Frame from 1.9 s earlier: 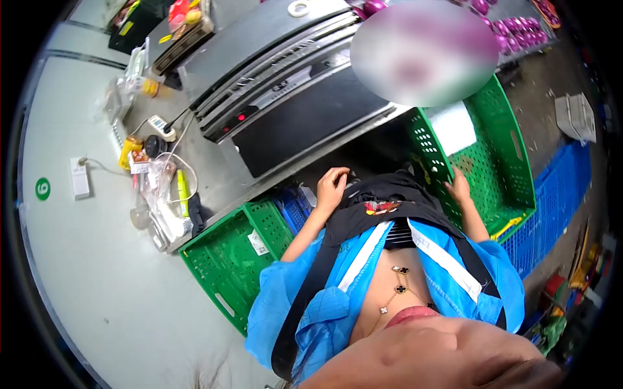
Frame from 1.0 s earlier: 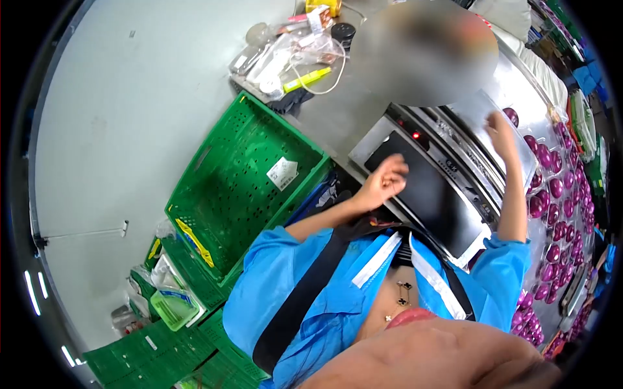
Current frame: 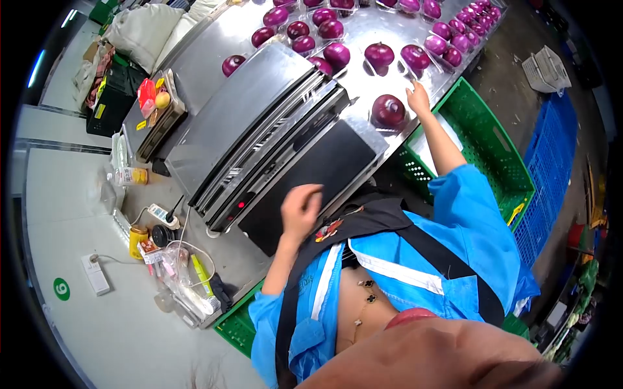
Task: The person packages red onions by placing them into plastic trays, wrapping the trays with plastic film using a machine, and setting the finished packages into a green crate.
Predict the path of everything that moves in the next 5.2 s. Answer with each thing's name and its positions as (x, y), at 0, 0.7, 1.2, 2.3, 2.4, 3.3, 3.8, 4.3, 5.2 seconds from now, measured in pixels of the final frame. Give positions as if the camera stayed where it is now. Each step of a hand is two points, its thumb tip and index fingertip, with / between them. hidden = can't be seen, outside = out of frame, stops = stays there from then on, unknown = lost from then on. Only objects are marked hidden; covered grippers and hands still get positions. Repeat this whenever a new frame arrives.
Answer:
clear tray with one red onion: (388, 111) (396, 109) (293, 71) (189, 114) (189, 114) (248, 134) (303, 188) (338, 213) (449, 129)
left hand: (317, 196)/(317, 188) (385, 127)/(373, 117) (275, 93)/(267, 75) (163, 192)/(169, 181) (132, 163)/(134, 153) (204, 142)/(224, 142) (267, 214)/(277, 216) (318, 230)/(322, 229) (409, 139)/(409, 135)
right hand: (406, 88)/(411, 80) (421, 88)/(421, 87) (332, 42)/(332, 34) (310, 51)/(301, 58) (267, 16)/(258, 24) (269, 80)/(270, 100) (335, 147)/(334, 154) (353, 183)/(350, 192) (468, 134)/(451, 124)

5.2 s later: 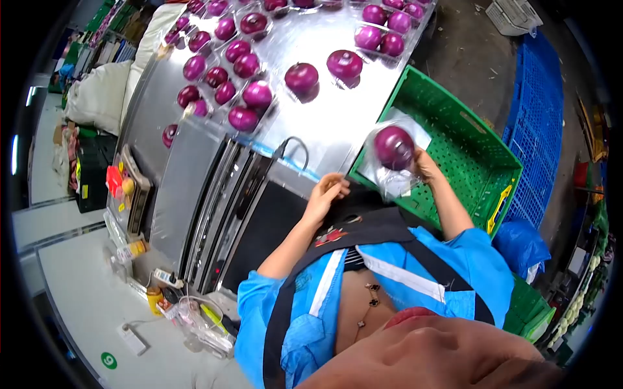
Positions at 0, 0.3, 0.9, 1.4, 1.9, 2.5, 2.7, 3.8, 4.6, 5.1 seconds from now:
clear tray with one red onion: (394, 149) (407, 105) (403, 108) stops
clear tray with one red onion: (345, 66) (345, 66) (345, 82) (307, 97) (177, 193) (168, 203) (168, 203) (248, 239) (301, 258) (358, 218)
left hand: (340, 186)/(343, 178) (348, 149)/(348, 145) (341, 112)/(332, 106) (273, 128)/(257, 124) (164, 211)/(157, 218) (191, 259)/(189, 249) (134, 284)/(134, 279) (238, 270)/(249, 266) (291, 260)/(298, 257) (351, 215)/(357, 204)
right hand: (415, 154)/(396, 141) (416, 115)/(412, 114) (351, 52)/(345, 45) (310, 64)/(311, 63) (176, 168)/(179, 160) (225, 176)/(216, 178) (149, 157)/(150, 164) (245, 208)/(255, 215) (277, 264)/(282, 276) (360, 206)/(344, 187)

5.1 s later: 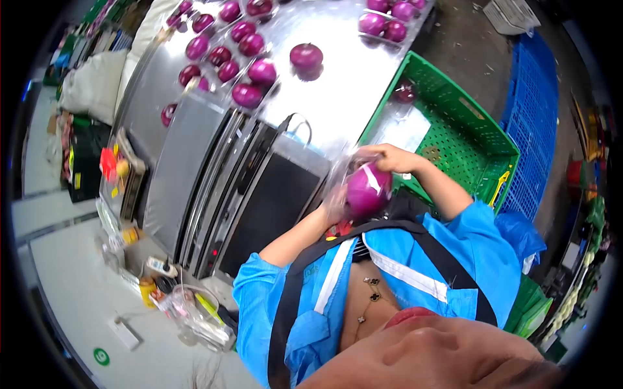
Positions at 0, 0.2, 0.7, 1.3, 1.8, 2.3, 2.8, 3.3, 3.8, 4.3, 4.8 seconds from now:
clear tray with one red onion: (367, 188) (422, 136) (423, 117) hidden hidden hidden (424, 114) stops
clear tray with one red onion: (306, 58) (306, 58) (306, 58) (312, 57) (186, 125) (168, 176) (168, 176) (171, 173) (201, 201) (267, 215) (316, 227)
left hand: (360, 185)/(365, 175) (360, 152)/(363, 150) (357, 121)/(350, 114) (306, 83)/(292, 79) (173, 141)/(164, 159) (170, 232)/(152, 223) (164, 254)/(160, 250) (153, 186)/(156, 179) (170, 232)/(183, 218) (235, 259)/(247, 259) (305, 249)/(304, 242)
right hand: (373, 170)/(353, 155) (443, 131)/(426, 131) (438, 111)/(444, 115) (323, 38)/(319, 36) (209, 100)/(199, 92) (218, 142)/(214, 140) (213, 141)/(212, 140) (157, 144)/(163, 145) (183, 162)/(193, 168) (277, 181)/(284, 188) (304, 222)/(304, 231)

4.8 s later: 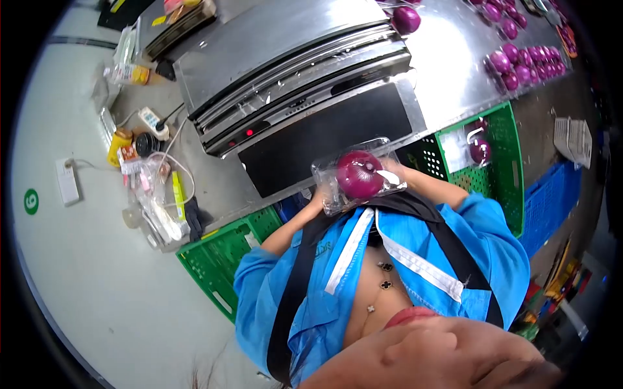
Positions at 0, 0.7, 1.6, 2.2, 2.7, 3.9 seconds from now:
clear tray with one red onion: (359, 175) (452, 172) (445, 143) stops
clear tray with two red onions: (403, 19) (403, 19) (403, 19) (454, 62) outside (283, 7)
left hand: (339, 188)/(341, 181) (454, 163)/(458, 158) (445, 135)/(444, 131) (442, 56)/(419, 47) outside outside
right hand: (369, 162)/(364, 170) (491, 168)/(471, 139) (478, 75)/(478, 73) (473, 78)/(473, 64) (458, 17)/outside outside

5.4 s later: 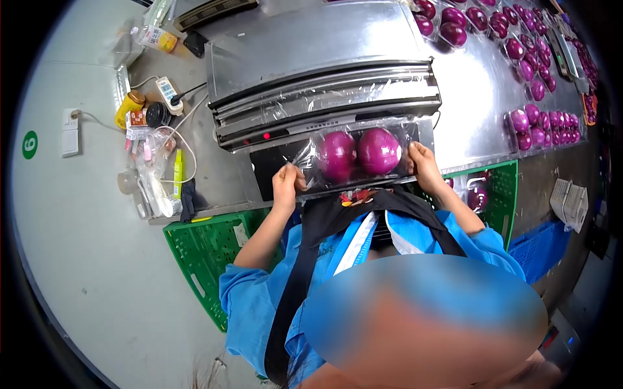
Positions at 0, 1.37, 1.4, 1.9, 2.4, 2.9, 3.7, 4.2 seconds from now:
clear tray with two red onions: (357, 154) (339, 226) (325, 223) (206, 247) (206, 231) stops
clear tray with two red onions: (453, 26) (453, 26) (453, 26) (453, 26) (453, 26) (453, 26) (471, 128) (416, 31)
left hand: (290, 165)/(300, 178) (285, 242)/(318, 223) (272, 252)/(298, 224) (203, 263)/(206, 247) (187, 246)/(184, 248) (374, 156)/(376, 153) (477, 108)/(459, 98) (415, 34)/(383, 9)
right hand: (412, 143)/(410, 153) (369, 215)/(347, 192) (355, 212)/(336, 191) (257, 264)/(245, 254) (251, 248)/(244, 241) (464, 57)/(471, 56) (502, 131)/(497, 126) (472, 36)/(466, 22)

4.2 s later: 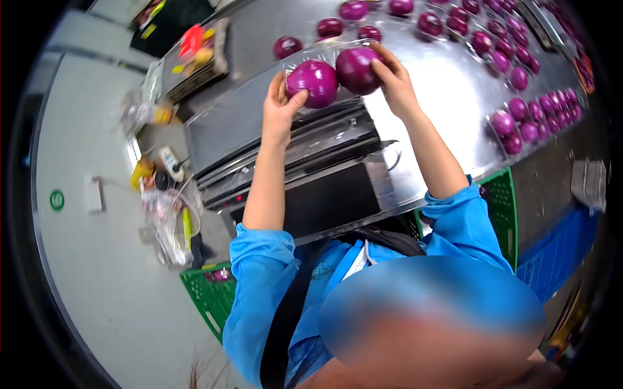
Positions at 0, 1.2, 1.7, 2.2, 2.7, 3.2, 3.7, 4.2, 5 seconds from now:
clear tray with two red onions: (335, 77) (248, 113) (272, 104) (261, 115) (302, 209) (321, 243) (329, 286) (450, 263) (497, 245)
left hand: (307, 95)/(287, 75) (223, 185)/(225, 177) (227, 98)/(234, 96) (211, 123)/(223, 114) (263, 214)/(271, 214) (274, 249)/(281, 257) (325, 263)/(340, 259) (425, 256)/(428, 247) (423, 241)/(429, 236)
right hand: (375, 64)/(374, 47) (339, 136)/(335, 133) (278, 68)/(279, 71) (270, 71)/(268, 75) (337, 186)/(337, 181) (373, 223)/(372, 232) (334, 266)/(333, 260) (465, 261)/(458, 252) (495, 202)/(500, 199)

